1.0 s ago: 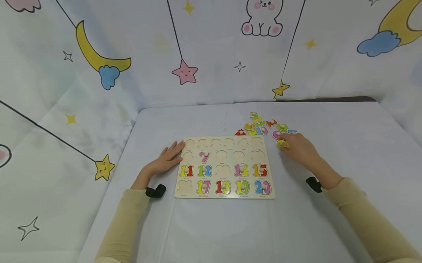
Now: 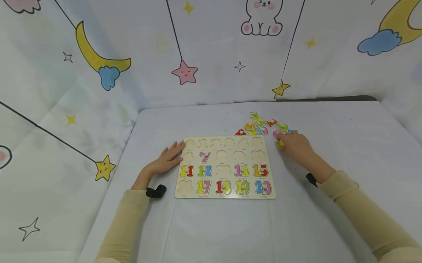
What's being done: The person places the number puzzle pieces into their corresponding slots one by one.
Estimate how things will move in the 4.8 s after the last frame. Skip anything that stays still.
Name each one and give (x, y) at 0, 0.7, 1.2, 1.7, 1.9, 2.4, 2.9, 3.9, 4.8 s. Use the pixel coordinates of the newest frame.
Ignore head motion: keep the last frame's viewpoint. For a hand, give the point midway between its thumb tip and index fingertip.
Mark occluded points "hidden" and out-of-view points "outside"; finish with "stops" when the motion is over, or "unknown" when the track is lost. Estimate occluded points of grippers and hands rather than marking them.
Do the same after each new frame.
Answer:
yellow number 8 puzzle piece: (280, 145) (282, 145) (284, 148) (286, 149) (286, 152) (259, 142) (226, 151) (221, 155) (219, 155)
right hand: (281, 144) (282, 144) (286, 147) (291, 150) (290, 154) (263, 142) (230, 148) (226, 153) (219, 164)

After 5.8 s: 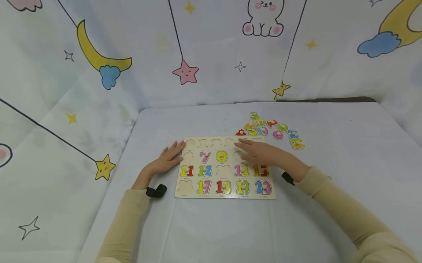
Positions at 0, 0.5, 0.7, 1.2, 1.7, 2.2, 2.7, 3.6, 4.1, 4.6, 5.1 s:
green number 6 puzzle piece: (282, 127) (282, 127) (282, 127) (282, 129) (284, 129) (283, 129) (285, 132) (292, 134) (254, 127) (207, 140) (188, 151)
right hand: (239, 152) (277, 128) (282, 128) (279, 131) (281, 129) (284, 129) (287, 130) (291, 134) (258, 124) (208, 136) (187, 147)

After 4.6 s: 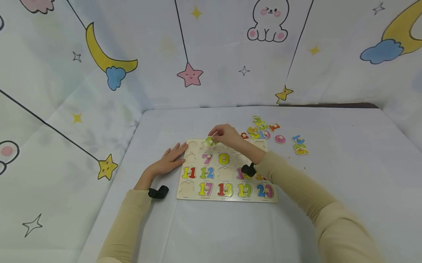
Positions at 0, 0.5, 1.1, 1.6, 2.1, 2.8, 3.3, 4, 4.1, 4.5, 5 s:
green number 6 puzzle piece: (210, 142) (191, 153) (195, 160) (196, 161) (195, 161) (190, 159) stops
right hand: (211, 138) (190, 148) (187, 154) (193, 155) (200, 172) (194, 172) (191, 173) unknown

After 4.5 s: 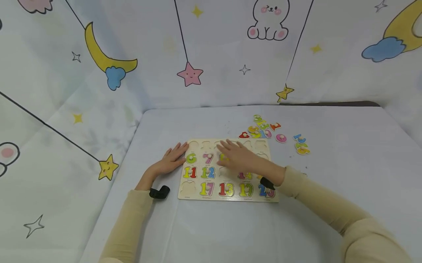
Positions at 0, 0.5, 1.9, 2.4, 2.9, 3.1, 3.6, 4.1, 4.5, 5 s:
green and yellow number 16 puzzle piece: (302, 149) (302, 149) (304, 146) (304, 145) (297, 147) (292, 150) (251, 148) (201, 168) (190, 181) (188, 186)
right hand: (219, 155) (292, 135) (307, 148) (305, 145) (298, 145) (293, 148) (254, 146) (202, 163) (189, 176) (188, 181)

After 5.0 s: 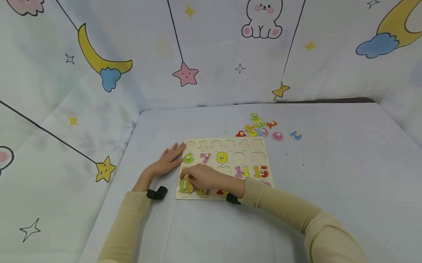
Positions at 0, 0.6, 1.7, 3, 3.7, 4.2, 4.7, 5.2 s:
blue and pink number 10 puzzle piece: (262, 132) (262, 132) (262, 132) (262, 132) (261, 132) (262, 131) (263, 134) (264, 142)
right hand: (185, 182) (184, 185) (188, 191) (265, 128) (264, 132) (267, 132) (268, 135) (270, 140)

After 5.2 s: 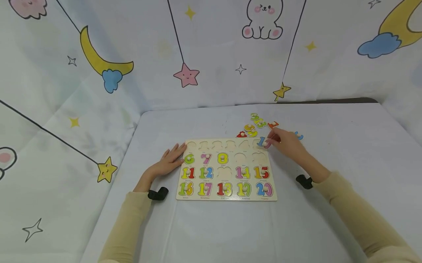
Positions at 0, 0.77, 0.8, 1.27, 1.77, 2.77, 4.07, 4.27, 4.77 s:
blue and pink number 10 puzzle piece: (264, 142) (260, 156) (260, 156) (260, 157) (259, 157) (257, 156) (259, 158) stops
right hand: (271, 141) (266, 154) (266, 154) (264, 153) (262, 155) (253, 165) (270, 143) (287, 132) (302, 138)

